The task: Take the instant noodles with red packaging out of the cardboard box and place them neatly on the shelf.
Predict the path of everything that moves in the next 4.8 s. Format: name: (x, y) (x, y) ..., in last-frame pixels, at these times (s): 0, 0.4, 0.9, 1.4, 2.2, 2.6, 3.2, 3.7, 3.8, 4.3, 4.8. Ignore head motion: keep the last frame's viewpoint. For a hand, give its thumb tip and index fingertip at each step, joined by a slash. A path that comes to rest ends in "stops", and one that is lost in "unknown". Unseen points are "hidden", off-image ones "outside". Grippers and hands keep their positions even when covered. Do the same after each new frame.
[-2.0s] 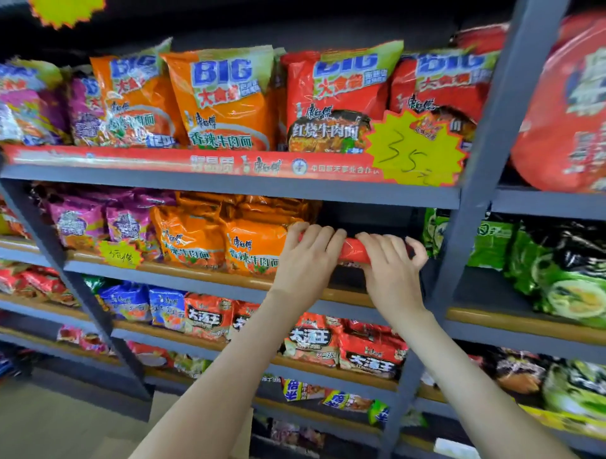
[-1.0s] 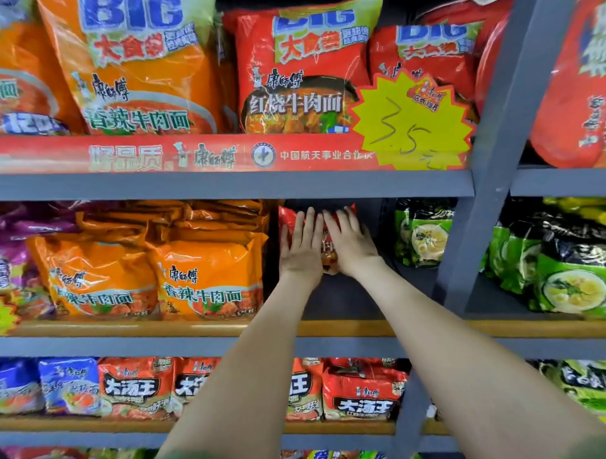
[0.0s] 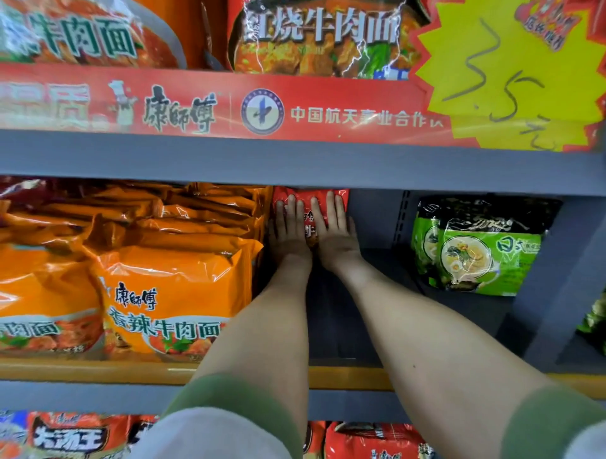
red instant noodle packet: (311, 218) (322, 232) (322, 221) stops
red instant noodle packet: hidden hidden hidden hidden outside outside outside outside outside outside (384, 442)
left hand: (308, 239)/(294, 199) (322, 265)/(313, 224) (335, 315)/(322, 265) outside outside outside outside outside outside outside outside/(296, 371)
right hand: (323, 239)/(317, 197) (345, 271)/(333, 219) (351, 322)/(342, 284) outside outside outside outside outside outside outside (407, 431)/(405, 327)

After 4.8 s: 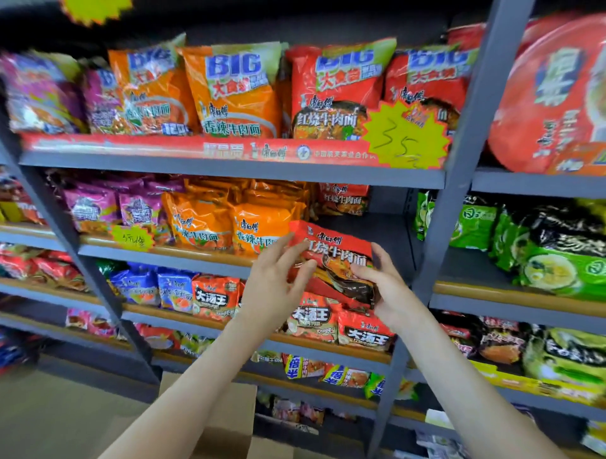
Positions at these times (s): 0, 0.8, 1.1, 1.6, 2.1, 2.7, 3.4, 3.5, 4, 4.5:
red instant noodle packet: (334, 265) (347, 224) (343, 226) (351, 231) (346, 232) (342, 198) stops
left hand: (315, 260)/(308, 240) (328, 214)/(324, 200) (324, 217)/(314, 200) (345, 227)/(341, 194) (344, 231)/(342, 216) (342, 220)/(337, 191) (336, 234)/(336, 204) (336, 242)/(337, 212) (314, 259)/(316, 250) (171, 437)/(170, 426)
right hand: (345, 267)/(362, 242) (357, 226)/(375, 192) (354, 229)/(368, 200) (349, 237)/(361, 206) (343, 243)/(352, 206) (348, 219)/(348, 179) (355, 234)/(351, 200) (356, 242)/(352, 209) (326, 264)/(325, 262) (212, 413)/(209, 402)

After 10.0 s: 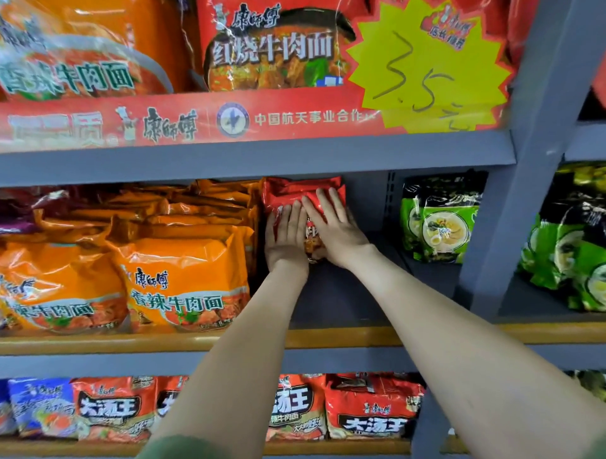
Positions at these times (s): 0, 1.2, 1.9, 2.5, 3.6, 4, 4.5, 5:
left hand: (313, 249)/(298, 206) (320, 276)/(307, 235) outside outside outside outside outside outside
right hand: (315, 251)/(307, 196) (329, 277)/(317, 240) outside outside outside outside outside outside

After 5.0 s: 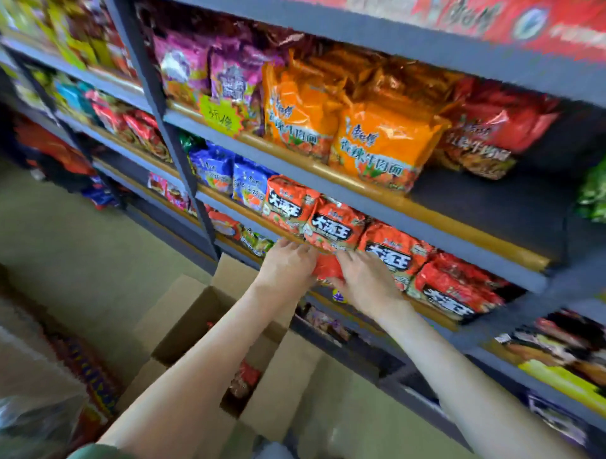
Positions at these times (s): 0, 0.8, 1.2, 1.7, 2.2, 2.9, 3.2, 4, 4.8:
red instant noodle packet: (327, 269) (496, 178) (502, 173) (501, 179) (480, 191) (478, 194) (474, 193) (480, 164) (484, 152)
left hand: (303, 290)/(301, 273) (475, 170)/(470, 141) (509, 152)/(513, 123) (494, 183)/(529, 139) (468, 199)/(496, 161) (465, 203)/(487, 173) (464, 200)/(469, 168) (462, 187)/(473, 135) (459, 174)/(485, 122)
right hand: (330, 276)/(336, 254) (463, 218)/(556, 148) (477, 199)/(570, 134) (482, 199)/(535, 146) (480, 196)/(514, 151) (466, 217)/(479, 168) (461, 219)/(475, 173) (491, 198)/(495, 142) (463, 180)/(500, 131)

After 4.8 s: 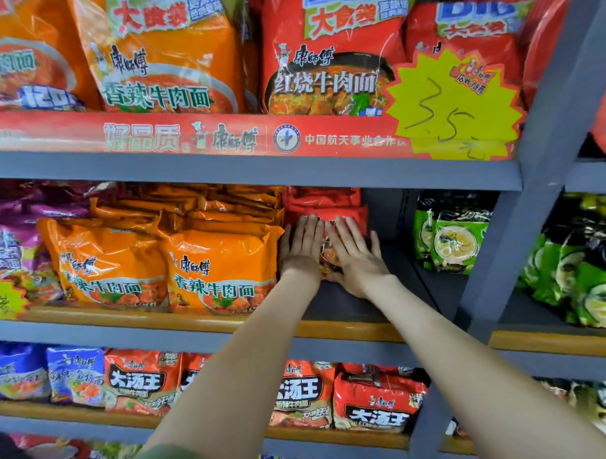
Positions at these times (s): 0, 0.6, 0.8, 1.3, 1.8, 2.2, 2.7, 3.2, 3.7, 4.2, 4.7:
left hand: (319, 268)/(315, 218) (309, 264)/(307, 211) (311, 270)/(311, 216) (340, 285)/(332, 257) outside outside outside outside outside outside outside
right hand: (324, 273)/(330, 222) (317, 267)/(323, 214) (328, 268)/(329, 212) (347, 286)/(345, 242) outside outside outside outside outside outside outside

